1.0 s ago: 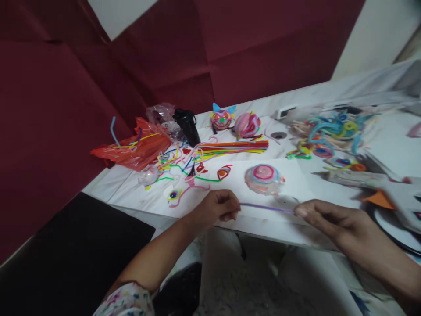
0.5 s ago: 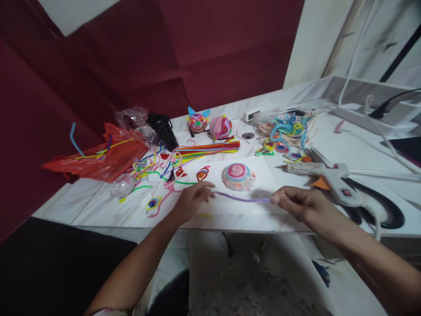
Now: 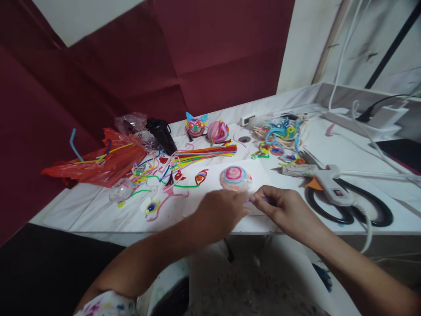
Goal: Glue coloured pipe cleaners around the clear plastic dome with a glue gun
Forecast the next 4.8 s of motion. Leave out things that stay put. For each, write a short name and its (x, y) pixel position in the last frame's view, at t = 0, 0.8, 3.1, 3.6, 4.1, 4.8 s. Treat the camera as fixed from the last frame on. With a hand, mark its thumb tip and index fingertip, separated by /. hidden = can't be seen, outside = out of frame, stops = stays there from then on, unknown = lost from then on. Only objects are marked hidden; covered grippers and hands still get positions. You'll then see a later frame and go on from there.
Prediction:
purple pipe cleaner: (253, 199) (253, 200) (220, 160) stops
white hot glue gun: (326, 182) (326, 182) (327, 194) (298, 198) (289, 192) (288, 193)
left hand: (243, 202)/(241, 196) (228, 197)/(231, 205) (236, 197)/(236, 164) (237, 200)/(235, 168) (235, 195)/(235, 168) (236, 197)/(235, 168)
right hand: (251, 197)/(256, 207) (274, 204)/(274, 215) (310, 201)/(336, 215) (283, 205)/(306, 233) (278, 199)/(288, 225) (275, 199)/(272, 219)

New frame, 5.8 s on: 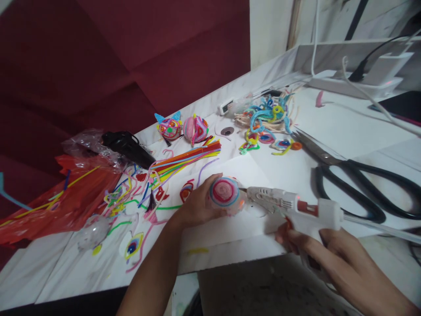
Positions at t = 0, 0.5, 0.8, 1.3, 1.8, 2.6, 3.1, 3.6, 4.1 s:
white hot glue gun: (304, 212) (297, 206) (302, 213) (307, 223) (303, 215) (307, 231) (308, 227) (305, 238) (307, 227)
right hand: (289, 227)/(305, 262) (285, 222)/(306, 256) (288, 229)/(299, 257) (296, 237)/(288, 251) (292, 232)/(281, 239) (296, 249)/(288, 246) (300, 246)/(298, 258) (295, 258)/(289, 257) (296, 244)/(296, 253)

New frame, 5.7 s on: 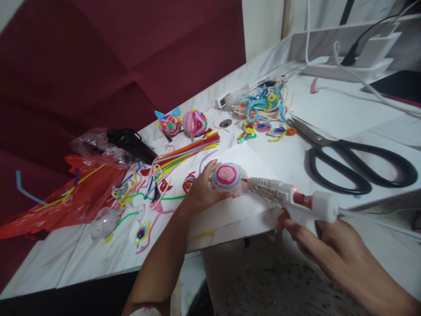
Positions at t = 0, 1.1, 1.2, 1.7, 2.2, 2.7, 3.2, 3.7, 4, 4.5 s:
purple pipe cleaner: (203, 159) (203, 159) (203, 159) (203, 159) (203, 159) (203, 159) (207, 158) (205, 154) (225, 128) (262, 120)
white hot glue gun: (299, 203) (300, 213) (300, 213) (297, 218) (298, 219) (343, 162) (333, 143) (325, 129) (338, 132) (338, 132)
left hand: (234, 197)/(217, 159) (238, 197)/(221, 163) (238, 198)/(223, 165) (237, 197)/(222, 164) (236, 197)/(222, 164) (226, 193)/(216, 161) (202, 164)/(203, 164) (197, 157)/(200, 159) (210, 141)/(210, 145) (223, 140)/(227, 139)
right hand: (290, 220)/(287, 229) (287, 233)/(286, 236) (288, 234)/(284, 235) (283, 237)/(277, 236) (284, 238)/(277, 234) (337, 175)/(363, 196) unknown

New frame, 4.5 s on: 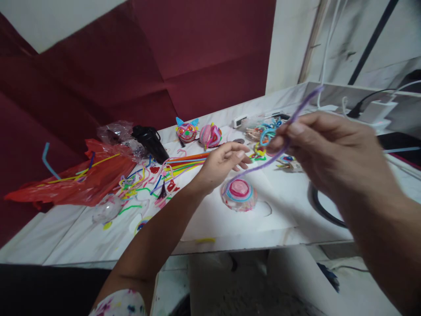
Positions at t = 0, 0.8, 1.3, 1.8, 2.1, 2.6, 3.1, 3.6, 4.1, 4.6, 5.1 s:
purple pipe cleaner: (284, 146) (255, 180) (259, 183) (257, 186) (257, 188) (256, 193) (255, 197) (254, 198) (252, 199) (263, 233) (279, 280)
white paper sheet with red eye design: (236, 212) (236, 212) (236, 212) (236, 212) (236, 212) (236, 212) (236, 212) (236, 212) (236, 212) (234, 220) (231, 227)
left hand: (246, 154)/(248, 154) (251, 205)/(246, 174) (244, 209)/(244, 175) (246, 208)/(250, 178) (244, 208)/(249, 180) (244, 206)/(249, 180) (245, 207)/(249, 181) (247, 207)/(247, 181) (245, 209)/(247, 181) (248, 206)/(243, 179) (236, 206)/(235, 179)
right hand: (287, 128)/(284, 134) (265, 181)/(262, 186) (261, 185)/(261, 188) (260, 187)/(263, 193) (259, 190)/(260, 195) (263, 198)/(256, 200) (264, 209)/(253, 207) (268, 217)/(256, 201) (261, 214)/(251, 203) (259, 212)/(248, 205) (250, 209)/(242, 200)

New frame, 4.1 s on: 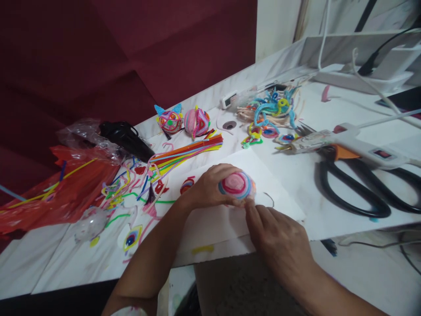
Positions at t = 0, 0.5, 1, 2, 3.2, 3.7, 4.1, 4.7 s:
purple pipe cleaner: (250, 197) (269, 241) (295, 299) (290, 280) (270, 249) (284, 251) (287, 261) (258, 198)
plastic dome with coloured rings: (236, 186) (237, 185) (230, 186) (229, 183) (228, 181) (229, 183) stops
white paper sheet with red eye design: (234, 216) (230, 221) (227, 228) (231, 234) (233, 237) (234, 239) stops
left hand: (243, 208)/(242, 173) (246, 204)/(237, 172) (232, 204)/(228, 172) (233, 197)/(225, 173) (237, 201)/(227, 160) (237, 197)/(235, 166) (235, 195)/(234, 168) (233, 193)/(236, 170)
right hand: (263, 215)/(248, 202) (259, 212)/(246, 203) (249, 208)/(239, 197) (249, 202)/(240, 186) (248, 200)/(238, 187) (249, 197)/(239, 183) (249, 197)/(237, 189) (266, 204)/(253, 196)

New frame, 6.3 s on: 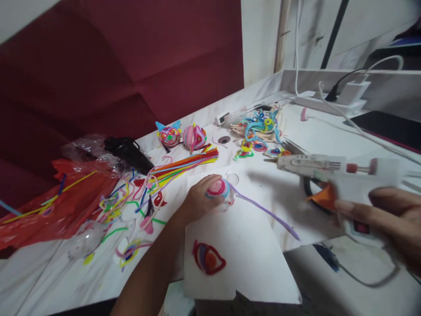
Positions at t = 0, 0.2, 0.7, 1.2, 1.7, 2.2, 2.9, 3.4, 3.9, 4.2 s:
white hot glue gun: (345, 180) (312, 200) (278, 200) (274, 199) (274, 200) (277, 206) (278, 211) (273, 202) (267, 196) (268, 197)
right hand: (325, 204)/(357, 225) (296, 214)/(328, 248) (269, 213)/(289, 241) (264, 211)/(272, 231) (265, 214)/(264, 227) (269, 221)/(273, 235) (271, 228)/(272, 240) (265, 217)/(265, 228) (261, 210)/(262, 220) (261, 212)/(262, 221)

